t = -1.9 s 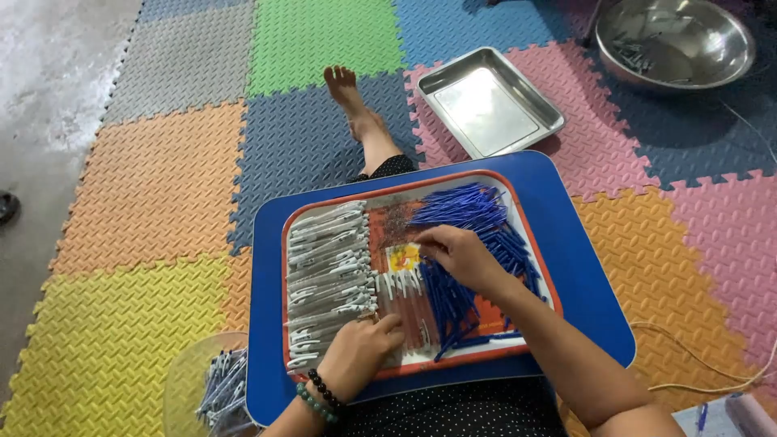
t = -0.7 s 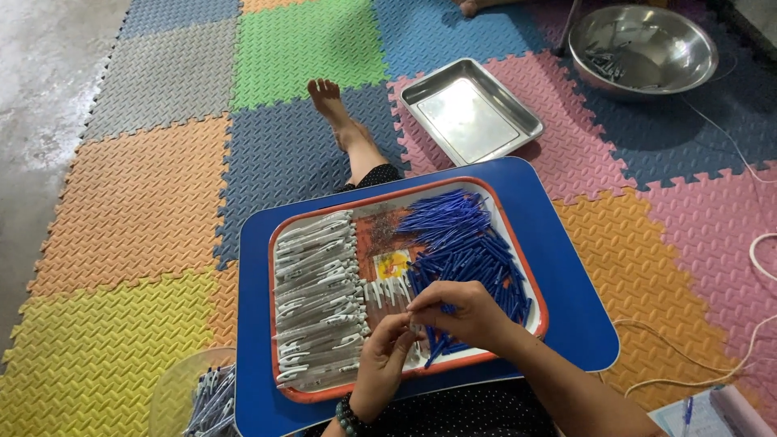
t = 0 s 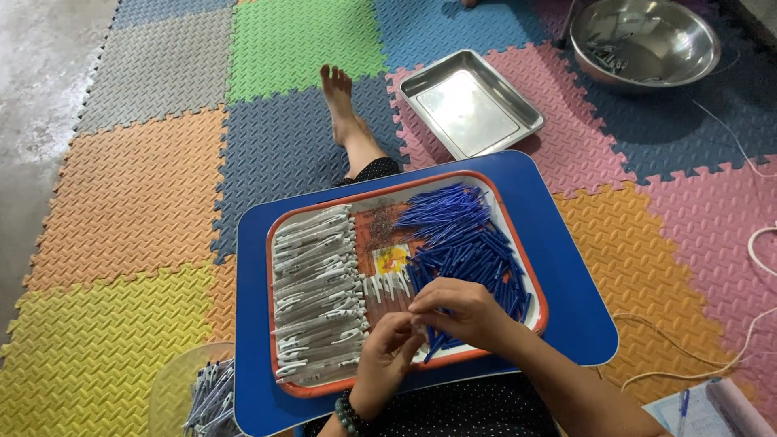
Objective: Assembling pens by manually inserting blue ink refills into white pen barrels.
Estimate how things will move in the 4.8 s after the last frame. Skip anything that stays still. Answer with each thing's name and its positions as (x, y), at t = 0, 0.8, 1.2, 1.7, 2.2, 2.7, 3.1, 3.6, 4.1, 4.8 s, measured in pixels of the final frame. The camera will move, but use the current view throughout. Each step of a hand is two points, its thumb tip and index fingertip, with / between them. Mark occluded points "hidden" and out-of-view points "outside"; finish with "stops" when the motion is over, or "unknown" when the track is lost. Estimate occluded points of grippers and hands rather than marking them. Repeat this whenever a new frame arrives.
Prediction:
white and clear pen barrel: (415, 327) (400, 313) (403, 306) (404, 312) (408, 315) (393, 310) (396, 303) (404, 304) (412, 302) (406, 300)
thin blue ink refill: hidden hidden (444, 230) (433, 282) (426, 283) hidden hidden hidden hidden hidden
left hand: (423, 339)/(421, 320) (409, 326)/(407, 308) (410, 323)/(404, 299) (411, 327)/(409, 305) (411, 328)/(410, 306) (399, 321)/(394, 300) (399, 319)/(394, 294) (404, 323)/(403, 299) stops
right hand: (418, 323)/(415, 314) (466, 215)/(461, 207) (465, 235)/(463, 224) (468, 265)/(459, 261) (458, 267)/(447, 262) (432, 303)/(422, 299) (433, 322)/(431, 313) (442, 283)/(436, 277) (444, 267)/(436, 268) (427, 267)/(424, 266)

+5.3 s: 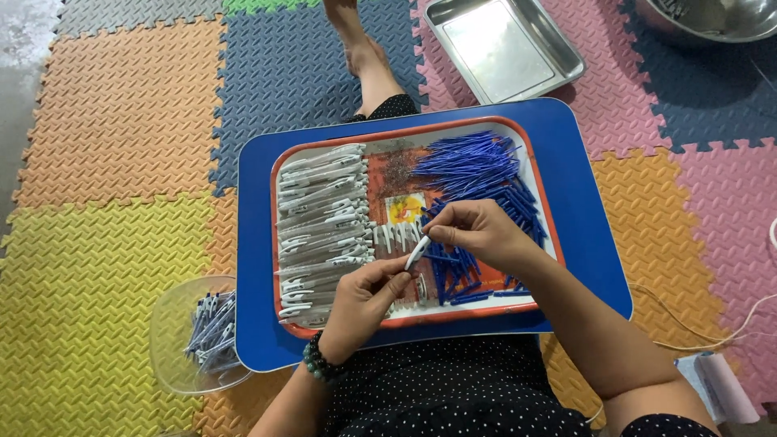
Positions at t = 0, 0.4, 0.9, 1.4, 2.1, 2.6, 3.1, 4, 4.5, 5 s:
white and clear pen barrel: (414, 256) (407, 258) (399, 260) (178, 295) hidden hidden hidden hidden hidden hidden
blue pen plunger: (429, 235) (347, 248) (258, 262) (182, 274) hidden hidden hidden hidden hidden hidden
white and clear pen barrel: hidden hidden hidden hidden hidden (416, 243) (403, 238) (430, 253) (427, 250) (408, 257)
left hand: (407, 276)/(411, 258) (403, 278)/(406, 262) (391, 276)/(399, 262) (181, 320)/(175, 317) (418, 241)/(408, 219) (417, 260)/(411, 235) (360, 254)/(361, 248) (413, 285)/(423, 269) (413, 289)/(421, 269) (414, 281)/(414, 265)
right hand: (431, 232)/(427, 234) (420, 234)/(417, 237) (413, 235)/(403, 234) (428, 187)/(432, 182) (448, 205)/(443, 194) (461, 215)/(452, 200) (450, 236)/(453, 215) (458, 233)/(465, 217) (454, 236)/(446, 224) (489, 176)/(485, 168)

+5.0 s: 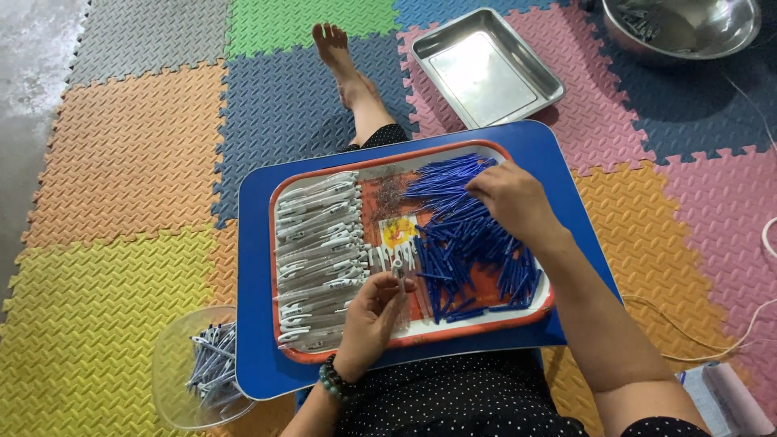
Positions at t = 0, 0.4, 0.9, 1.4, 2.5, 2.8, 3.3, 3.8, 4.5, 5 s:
white and clear pen barrel: (399, 274) (406, 268) (408, 265) (412, 266) (418, 272) (401, 271) (409, 269) (415, 269) (412, 264) (411, 264)
thin blue ink refill: hidden hidden (450, 208) (452, 238) (443, 239) hidden hidden hidden hidden hidden
right hand: (475, 192)/(469, 185) (474, 193)/(462, 185) (477, 206)/(471, 199) (488, 226)/(482, 222) (473, 214)/(466, 206) (433, 238)/(421, 223) (435, 256)/(428, 230) (441, 240)/(445, 215) (446, 233)/(446, 215) (439, 238)/(438, 233)

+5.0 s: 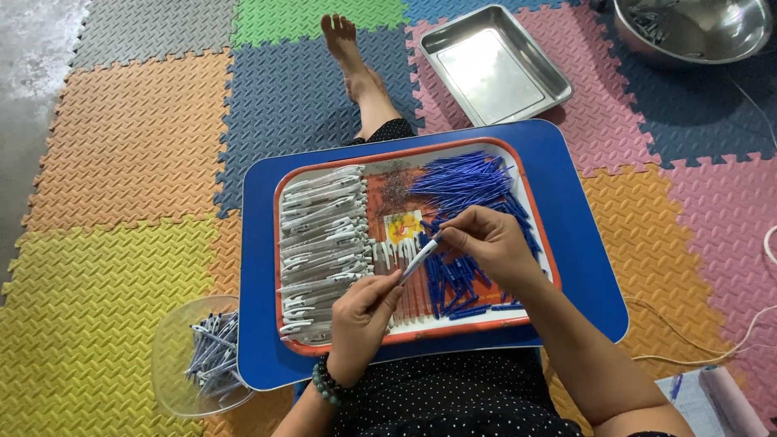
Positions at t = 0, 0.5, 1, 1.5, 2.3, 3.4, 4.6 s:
white and clear pen barrel: (416, 261) (418, 264) (338, 249) hidden hidden hidden hidden
left hand: (401, 294)/(402, 273) (397, 292)/(401, 275) (333, 281)/(330, 250) (193, 358)/(178, 357) (418, 259)/(406, 233) (420, 258)/(416, 237) (411, 265)/(419, 245)
right hand: (446, 235)/(444, 231) (446, 241)/(439, 234) (447, 220)/(444, 209) (419, 223)/(421, 219) (432, 233)/(425, 223) stops

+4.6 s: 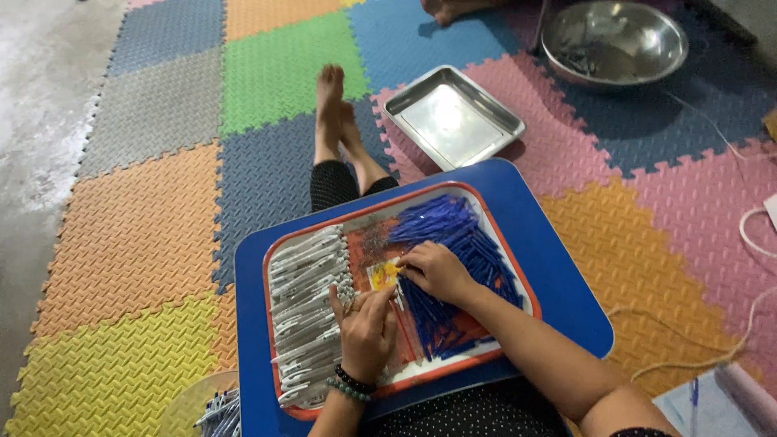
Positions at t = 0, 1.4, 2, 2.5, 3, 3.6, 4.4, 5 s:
white and clear pen barrel: hidden hidden (390, 294) (384, 293) (392, 297) (390, 298) (383, 303) (407, 318)
left hand: (388, 307)/(392, 287) (389, 301)/(378, 279) (394, 302)/(386, 283) (390, 301)/(377, 280) (396, 305)/(390, 287) (395, 307)/(383, 285) (391, 307)/(381, 287) (414, 333)/(408, 307)
right hand: (406, 273)/(401, 265) (406, 275)/(401, 266) (402, 274)/(399, 262) (396, 294)/(392, 279) (398, 297)/(398, 285) (393, 296)/(390, 288) (423, 293)/(426, 286) (416, 295)/(408, 260)

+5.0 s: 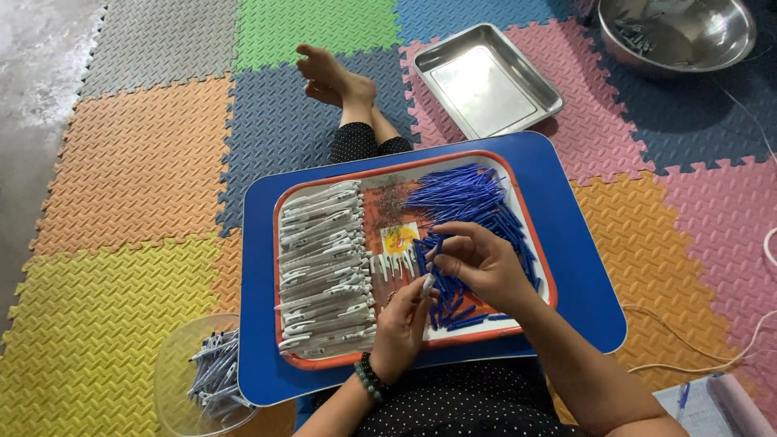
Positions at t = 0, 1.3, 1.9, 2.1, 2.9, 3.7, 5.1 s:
white and clear pen barrel: (426, 286) (422, 275) (415, 275) (413, 279) (411, 283) (407, 287) (382, 265)
left hand: (432, 302)/(429, 276) (416, 293)/(423, 274) (409, 294)/(413, 272) (406, 298)/(417, 282) (403, 303)/(409, 287) (394, 304)/(407, 287) (383, 287)/(391, 264)
right hand: (441, 265)/(437, 228) (447, 249)/(448, 251) (433, 265)/(432, 269) (434, 269)/(427, 264) (425, 248)/(425, 260) (439, 241)/(429, 241) (453, 217)/(445, 211)

